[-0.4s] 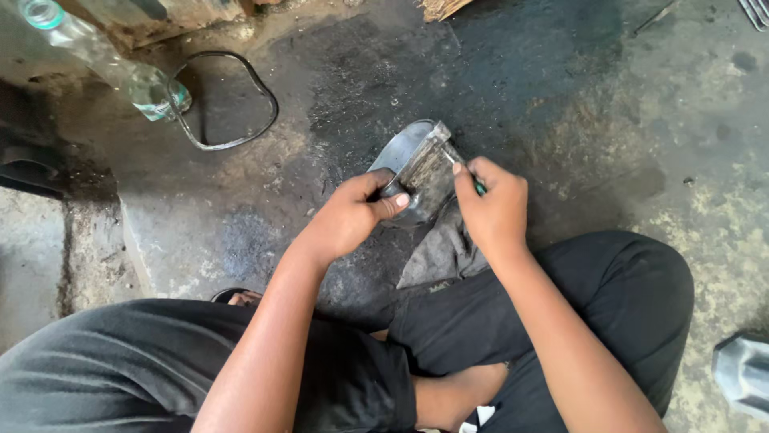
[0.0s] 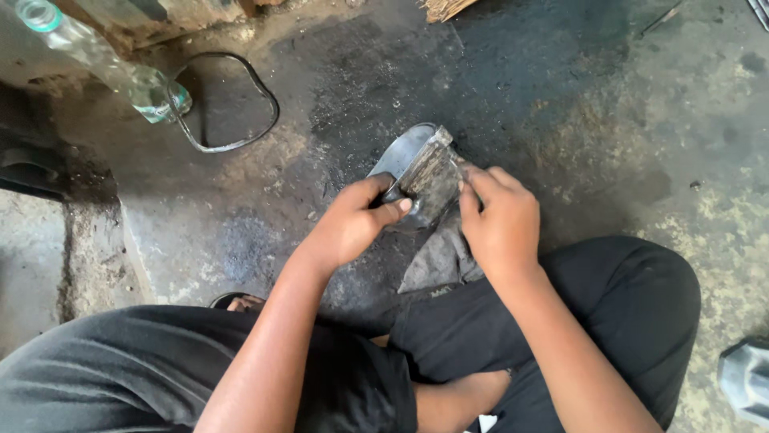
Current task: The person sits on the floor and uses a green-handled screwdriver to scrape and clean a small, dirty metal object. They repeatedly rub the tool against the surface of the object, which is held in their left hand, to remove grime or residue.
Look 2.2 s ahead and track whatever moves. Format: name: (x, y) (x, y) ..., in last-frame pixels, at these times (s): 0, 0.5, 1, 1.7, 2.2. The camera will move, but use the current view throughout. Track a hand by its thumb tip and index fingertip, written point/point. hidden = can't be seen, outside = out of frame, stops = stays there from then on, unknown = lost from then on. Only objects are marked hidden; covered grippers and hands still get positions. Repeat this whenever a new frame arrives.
left hand: (408, 203)/(399, 197) (407, 189)/(401, 171) (404, 190)/(400, 173) (407, 193)/(402, 177) (407, 193)/(402, 181)

